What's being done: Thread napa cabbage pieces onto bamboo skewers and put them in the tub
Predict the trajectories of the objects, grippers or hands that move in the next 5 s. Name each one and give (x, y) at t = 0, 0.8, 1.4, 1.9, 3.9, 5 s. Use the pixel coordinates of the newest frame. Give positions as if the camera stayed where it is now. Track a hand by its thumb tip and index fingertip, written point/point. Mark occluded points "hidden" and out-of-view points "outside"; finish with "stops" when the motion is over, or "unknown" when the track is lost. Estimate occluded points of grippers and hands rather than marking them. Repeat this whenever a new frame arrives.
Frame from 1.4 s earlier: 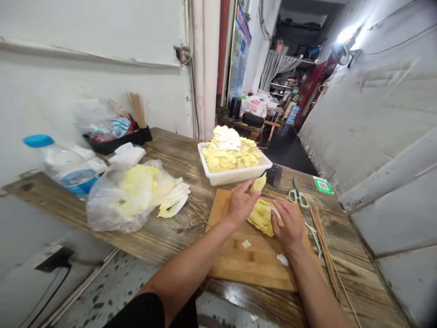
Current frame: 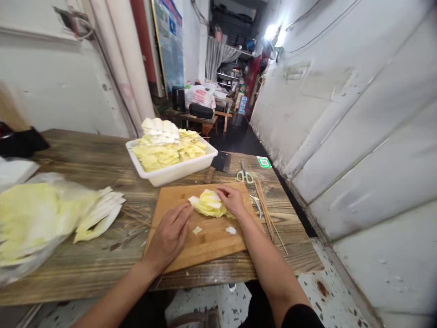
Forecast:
bamboo skewer: hidden hidden hidden hidden (282, 285) (183, 309)
left hand: (186, 222)/(196, 207) (202, 220)/(205, 212) (189, 233)/(195, 225) (191, 235)/(197, 227) (275, 247)/(276, 240) (204, 194)/(204, 187)
right hand: (215, 188)/(216, 188) (263, 210)/(267, 206) (263, 205)/(266, 203) (265, 215)/(269, 211) outside/(279, 314) outside

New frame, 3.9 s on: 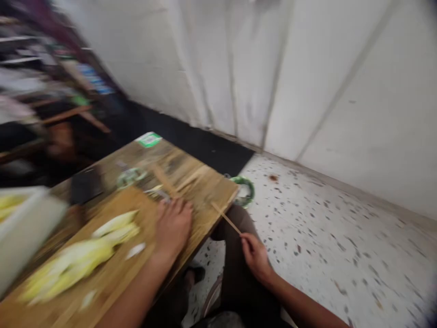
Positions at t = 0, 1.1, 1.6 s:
bamboo skewer: (227, 220) outside outside
small yellow cabbage leaf: hidden (74, 250) outside
left hand: (194, 210)/(194, 203) (79, 247)/(75, 239) outside
right hand: (243, 239)/(236, 236) outside outside

